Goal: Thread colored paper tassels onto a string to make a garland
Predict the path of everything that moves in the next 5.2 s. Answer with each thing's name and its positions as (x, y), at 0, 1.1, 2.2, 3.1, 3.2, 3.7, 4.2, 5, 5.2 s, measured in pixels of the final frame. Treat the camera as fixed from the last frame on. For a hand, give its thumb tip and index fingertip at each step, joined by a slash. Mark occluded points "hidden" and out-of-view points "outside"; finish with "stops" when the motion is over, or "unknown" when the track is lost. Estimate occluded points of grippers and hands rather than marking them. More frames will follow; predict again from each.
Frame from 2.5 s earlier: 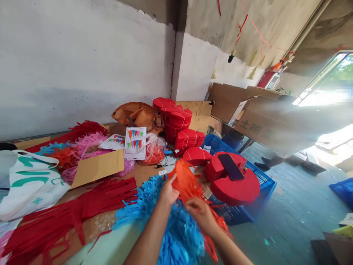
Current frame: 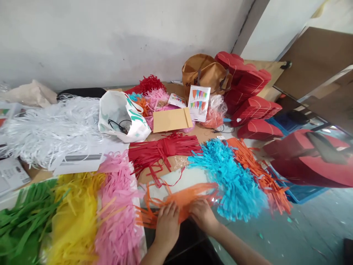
orange paper tassel: (182, 204) (176, 202) (178, 199) (176, 198) stops
left hand: (177, 219)/(182, 206) (170, 201)/(170, 203) (168, 199)/(171, 198) (166, 205)/(171, 204) (166, 205)/(169, 205) (166, 196)/(165, 203) (168, 199)/(172, 200) (166, 203)/(169, 204) (166, 202)/(167, 203)
right hand: (191, 214)/(186, 215) (184, 195)/(186, 199) (188, 190)/(190, 189) (186, 198)/(185, 198) (187, 196)/(187, 195) (186, 190)/(188, 192) (182, 197)/(181, 196) (186, 195)/(184, 196) (186, 193)/(188, 193)

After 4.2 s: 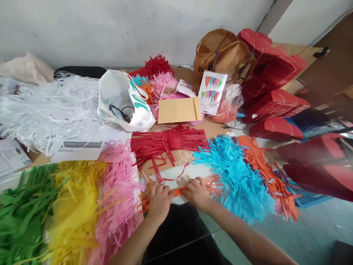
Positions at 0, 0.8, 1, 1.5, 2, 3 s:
right hand: (184, 194)/(183, 193) (188, 192)/(186, 192) (189, 191)/(190, 190) (188, 188)/(190, 186) (181, 191)/(182, 192) (189, 190)/(190, 190)

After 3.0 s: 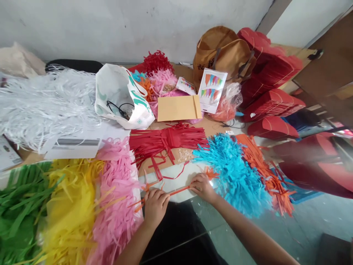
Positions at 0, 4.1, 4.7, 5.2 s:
orange paper tassel: (178, 191) outside (145, 264) (156, 264)
left hand: (168, 195)/(170, 197) outside (145, 252)/(150, 247) (156, 252)/(161, 246)
right hand: (189, 188)/(190, 188) (155, 211)/(154, 205) (149, 258)/(152, 234) (159, 259)/(164, 239)

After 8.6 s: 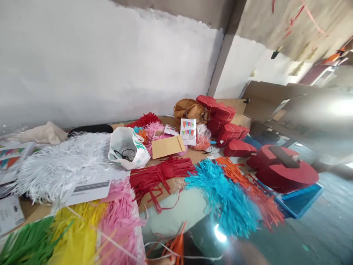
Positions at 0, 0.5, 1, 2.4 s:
orange paper tassel: hidden (172, 253) (167, 255) (201, 224)
white garland string: hidden (195, 264) hidden (197, 209)

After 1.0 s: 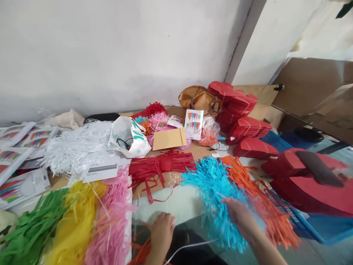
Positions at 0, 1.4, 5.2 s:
orange paper tassel: (143, 249) (172, 234) hidden
white garland string: hidden (183, 209) (181, 246)
left hand: (165, 223)/(169, 221) (175, 220)/(174, 216) (182, 199)/(181, 198)

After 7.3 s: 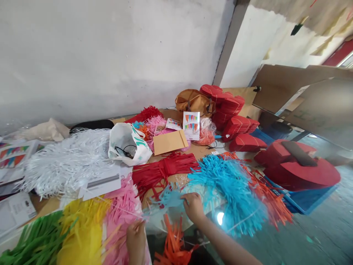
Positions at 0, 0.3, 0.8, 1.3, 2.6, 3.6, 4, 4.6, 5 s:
blue fringed paper sheet: (170, 200) (180, 202) (184, 199) (191, 198) (189, 200) (190, 201) (189, 201) (195, 197) (191, 196)
left hand: (150, 216)/(148, 217) (175, 207)/(178, 201) (175, 214)/(181, 207) (186, 216)/(191, 214) (177, 216)/(184, 207) (183, 198)/(181, 202) (183, 197)/(181, 200) (187, 205)/(190, 201) (187, 202)/(189, 200)
right hand: (186, 202)/(179, 198) (190, 213)/(182, 202) (187, 210)/(184, 206) (197, 218)/(191, 211) (199, 205)/(196, 204) (195, 197)/(197, 202) (194, 196)/(198, 201) (202, 198)/(200, 192) (196, 202)/(195, 199)

